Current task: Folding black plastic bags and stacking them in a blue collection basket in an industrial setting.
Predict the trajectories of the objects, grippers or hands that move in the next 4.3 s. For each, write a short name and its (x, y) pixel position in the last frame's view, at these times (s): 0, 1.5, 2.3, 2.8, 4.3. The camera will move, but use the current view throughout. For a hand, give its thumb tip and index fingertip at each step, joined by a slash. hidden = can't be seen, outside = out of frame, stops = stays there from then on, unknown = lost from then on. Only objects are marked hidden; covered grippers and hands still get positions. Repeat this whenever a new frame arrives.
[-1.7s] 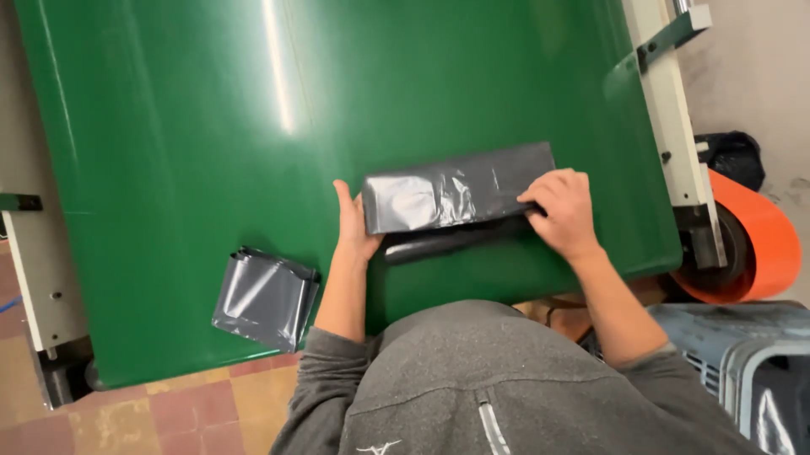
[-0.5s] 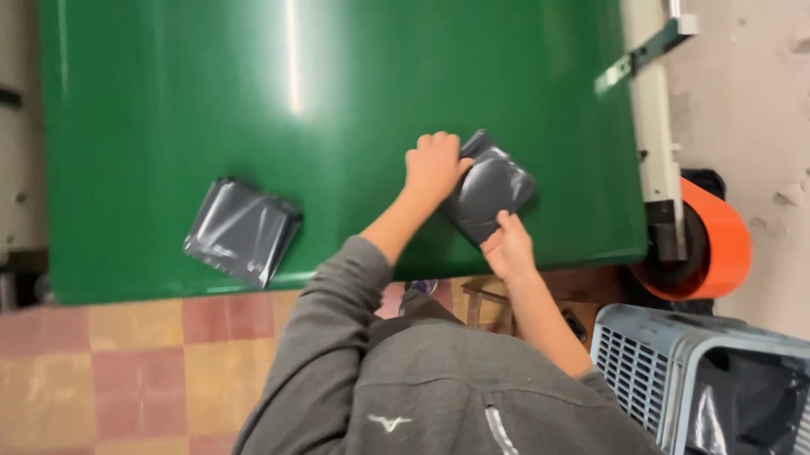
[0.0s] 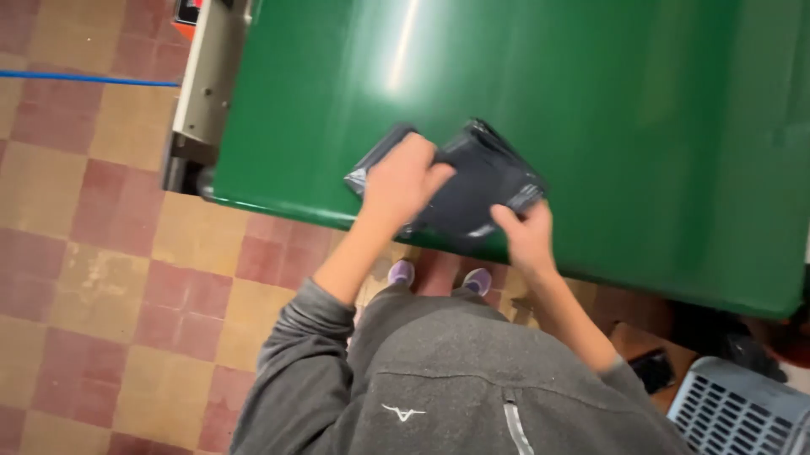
black plastic bag: (478, 183) outside outside hidden hidden
black plastic bag: hidden hidden outside outside (342, 228)
left hand: (451, 173)/(433, 159) (655, 340)/(700, 323) (521, 293)/(530, 268) (350, 275)/(333, 235) (273, 152)/(270, 148)
right hand: (498, 207)/(504, 186) outside (663, 394)/(720, 389) (396, 283)/(401, 241) (380, 175)/(387, 151)

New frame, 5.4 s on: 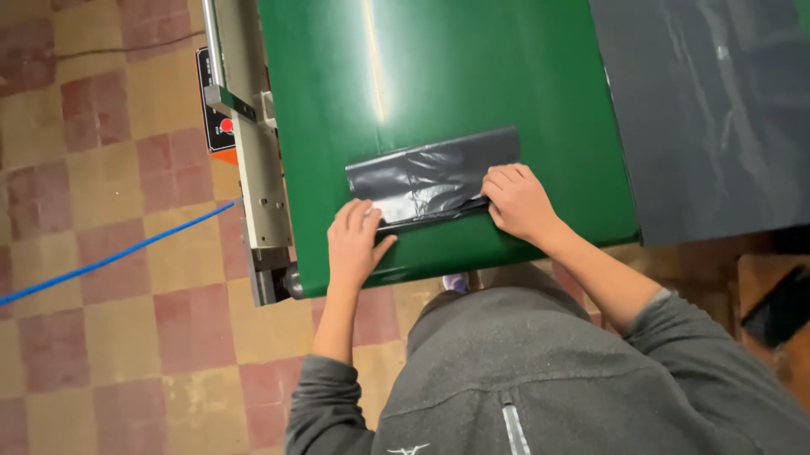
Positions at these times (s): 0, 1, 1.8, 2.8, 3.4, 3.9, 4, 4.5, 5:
black plastic bag: (433, 181) (464, 155) stops
black plastic bag: (709, 114) (709, 114) (722, 59) (619, 63) (642, 40) (652, 39) (649, 62) (674, 80) (729, 149)
left hand: (390, 230)/(374, 205) (451, 192)/(415, 188) (717, 211)/(714, 203) outside (509, 39)/(560, 37) (602, 98)/(598, 93) (618, 122)/(611, 117) (650, 56)/(630, 59) (718, 165)/(714, 149)
right hand: (490, 201)/(484, 192) (534, 249)/(522, 244) outside outside (723, 35)/(722, 25) (646, 108)/(637, 67) (632, 130)/(624, 105) (696, 104)/(681, 99) (681, 189)/(675, 181)

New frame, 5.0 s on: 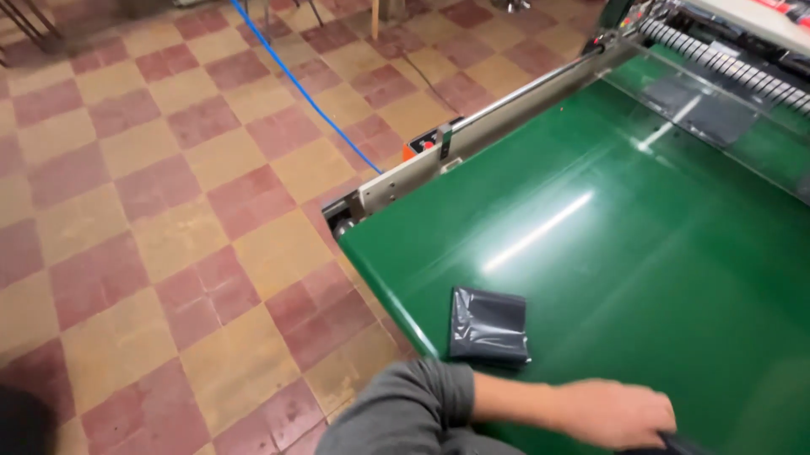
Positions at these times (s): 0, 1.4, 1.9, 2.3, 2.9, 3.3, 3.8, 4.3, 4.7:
black plastic bag: (489, 326) (575, 394) hidden hidden hidden hidden hidden hidden hidden
black plastic bag: (677, 445) (581, 409) outside outside outside hidden hidden hidden hidden
black plastic bag: hidden hidden hidden hidden hidden (618, 167) (618, 167) (477, 330) (416, 341)
left hand: (659, 448)/(664, 437) (567, 397)/(596, 400) outside outside outside (426, 419)/(452, 383) (372, 373)/(408, 334) (323, 349)/(341, 342) (400, 265)/(404, 266)
right hand: (649, 418)/(646, 411) (557, 412)/(609, 414) outside outside outside outside (411, 426)/(460, 395) outside/(416, 453) (490, 394)/(496, 383)

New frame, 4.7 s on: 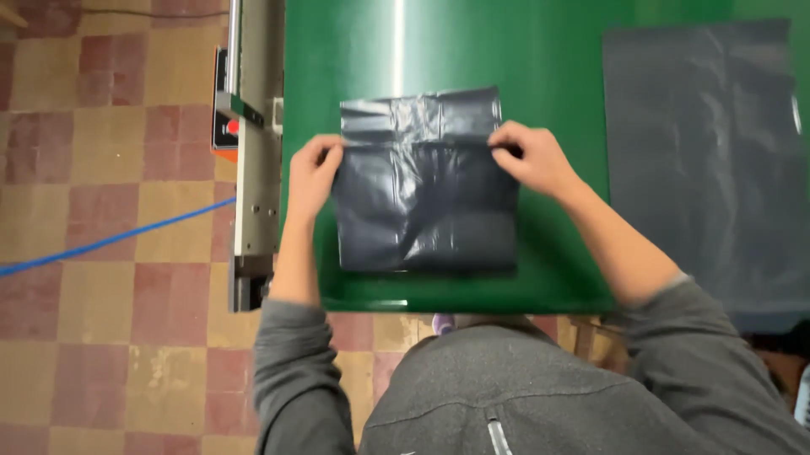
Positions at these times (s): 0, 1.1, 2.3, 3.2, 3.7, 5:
black plastic bag: (425, 190) (414, 196) (446, 237) (445, 271) (444, 270) (475, 252)
black plastic bag: (704, 164) (704, 164) (704, 164) (704, 164) (704, 164) (760, 190)
left hand: (340, 154)/(344, 150) (304, 156)/(352, 154) (405, 197)/(416, 238) (450, 212)/(450, 254) (447, 208)/(447, 256) (732, 311)/(772, 301)
right hand: (497, 159)/(494, 148) (472, 214)/(467, 204) (450, 291)/(439, 284) (436, 350)/(433, 321) (440, 346)/(436, 327) outside

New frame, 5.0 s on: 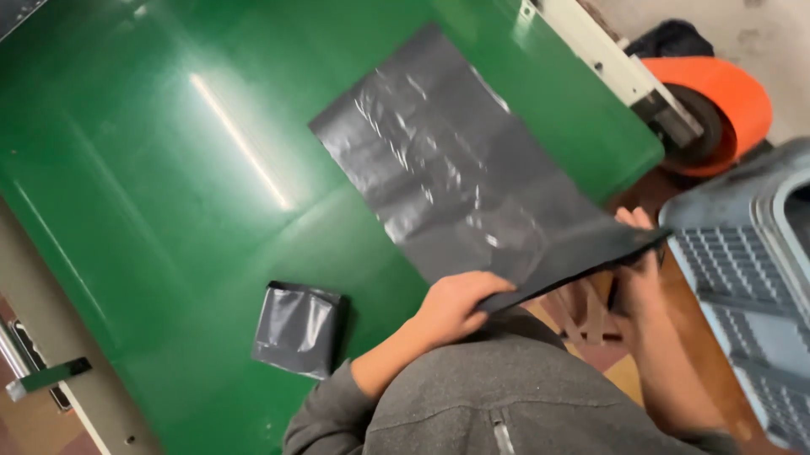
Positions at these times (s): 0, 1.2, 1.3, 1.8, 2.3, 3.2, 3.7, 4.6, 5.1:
black plastic bag: (299, 329) (299, 329) (299, 329) (299, 329) (299, 329) (299, 329) (356, 209) hidden hidden
black plastic bag: (462, 183) (457, 135) (461, 122) (473, 107) (487, 137) (348, 193) (344, 197) (776, 354) (761, 431)
left hand: (483, 307)/(507, 286) (350, 156)/(399, 131) (351, 154)/(399, 137) (434, 176)/(429, 175) (439, 102)/(438, 139) (317, 188)/(293, 170) (327, 183)/(302, 172) (575, 280)/(596, 254) (499, 266)/(502, 241)
right hand: (636, 239)/(625, 235) (485, 57)/(481, 51) (532, 79)/(522, 72) (493, 153)/(472, 131) (513, 162)/(505, 157) (383, 208)/(384, 200) (354, 208)/(369, 172) outside (785, 397)/(798, 420)

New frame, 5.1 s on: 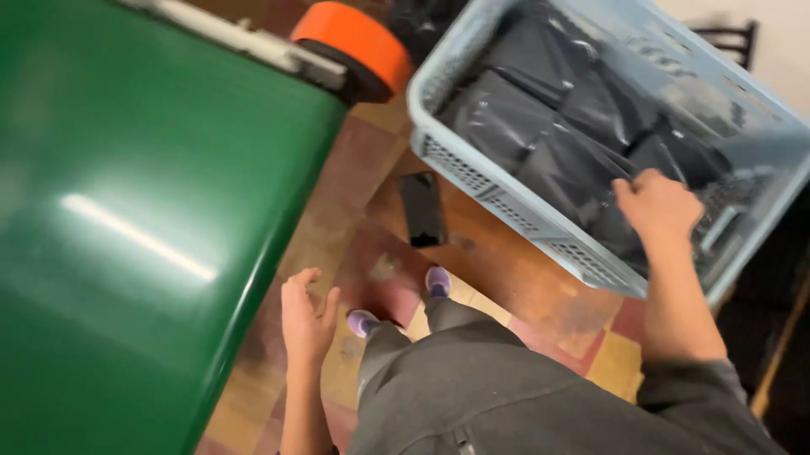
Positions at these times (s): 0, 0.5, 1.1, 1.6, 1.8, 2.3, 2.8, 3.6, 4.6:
black plastic bag: hidden outside outside outside outside outside outside (211, 414) (270, 410)
black plastic bag: hidden (197, 296) (197, 296) (197, 296) (197, 296) (197, 296) (197, 296) (197, 296) (258, 221)
left hand: (337, 290)/(317, 271) (276, 394)/(233, 393) outside outside outside outside outside (157, 432)/(198, 435) (363, 291)/(359, 278)
right hand: (616, 184)/(638, 191) (307, 365)/(273, 352) (285, 445)/(278, 446) (133, 413)/(123, 409) (146, 402)/(138, 402) (140, 403)/(123, 407) (228, 424)/(214, 431) (259, 410)/(245, 407) (416, 225)/(406, 216)

